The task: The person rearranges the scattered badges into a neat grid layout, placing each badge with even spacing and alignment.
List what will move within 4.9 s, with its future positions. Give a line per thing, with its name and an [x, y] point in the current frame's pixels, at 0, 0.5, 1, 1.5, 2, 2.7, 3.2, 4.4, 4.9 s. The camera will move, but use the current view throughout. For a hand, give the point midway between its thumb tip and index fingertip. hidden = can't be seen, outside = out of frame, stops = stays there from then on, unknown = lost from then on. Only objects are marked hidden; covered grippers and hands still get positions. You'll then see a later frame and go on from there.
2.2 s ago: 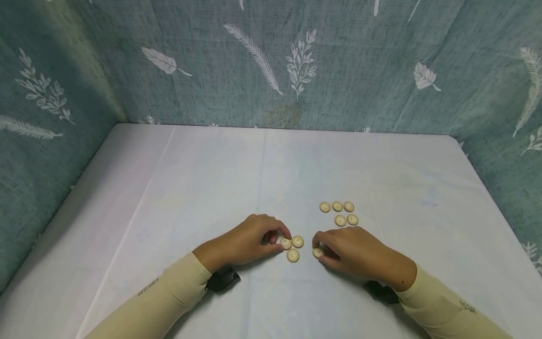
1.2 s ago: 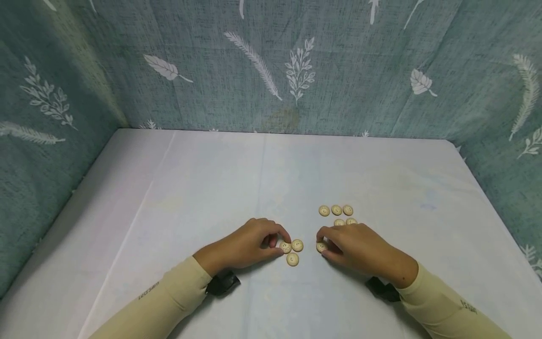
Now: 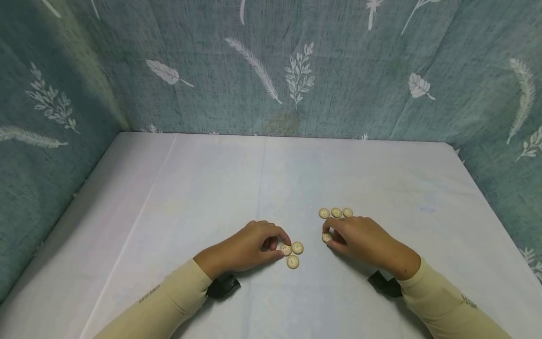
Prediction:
round cream button badge: [327, 237] [327, 235] [327, 231] [327, 229] [326, 227] [325, 227] [327, 226] hidden [326, 227]
right hand: [320, 237] [320, 236] [320, 233] [320, 230] [319, 230] [318, 229] [316, 229] [306, 242] [304, 246]

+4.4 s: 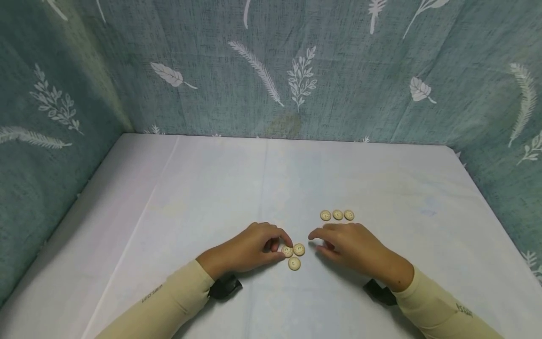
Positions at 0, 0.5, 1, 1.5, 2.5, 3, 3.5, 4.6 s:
round cream button badge: [299, 250] [299, 250] [299, 250] [299, 250] [300, 251] [308, 256] [310, 258] [313, 258]
right hand: [308, 243] [305, 247] [302, 249] [300, 255] [297, 257] [301, 258] stops

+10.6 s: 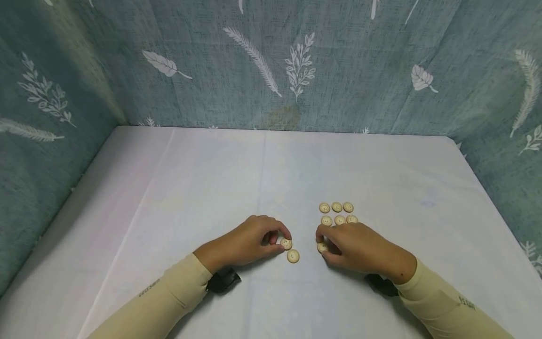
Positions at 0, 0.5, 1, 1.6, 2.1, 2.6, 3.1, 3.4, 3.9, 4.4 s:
round cream button badge: [323, 247] [326, 243] [329, 240] [335, 235] [344, 231] [350, 232] [352, 234] [354, 234] [355, 235] hidden
right hand: [315, 248] [318, 243] [321, 240] [326, 235] [336, 231] [342, 233] [344, 235] [345, 234] [346, 236] [337, 232]

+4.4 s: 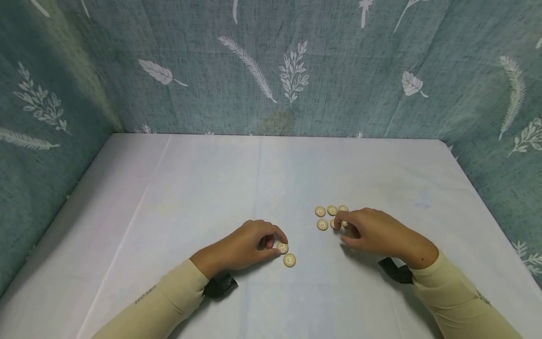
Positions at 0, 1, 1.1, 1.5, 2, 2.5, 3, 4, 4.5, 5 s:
right hand: [332, 235] [320, 236] [319, 237] [313, 241] [307, 247] [302, 252] [299, 254] [294, 259] [290, 264] [291, 266]

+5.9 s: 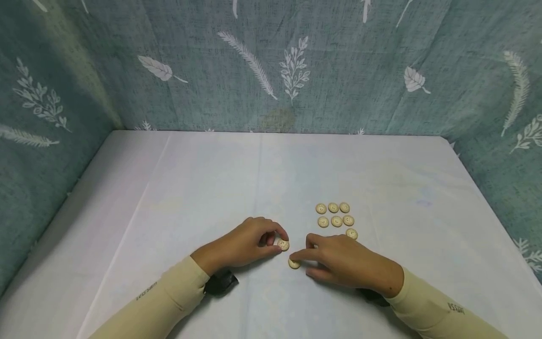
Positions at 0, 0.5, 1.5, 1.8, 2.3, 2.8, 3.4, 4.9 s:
round cream button badge: [294, 263] [301, 268] [302, 269] [303, 269] [306, 270] [306, 269] [311, 266] [324, 251]
right hand: [293, 265] [296, 269] [296, 269] [297, 269] [301, 269] [302, 269] [305, 265] [318, 251]

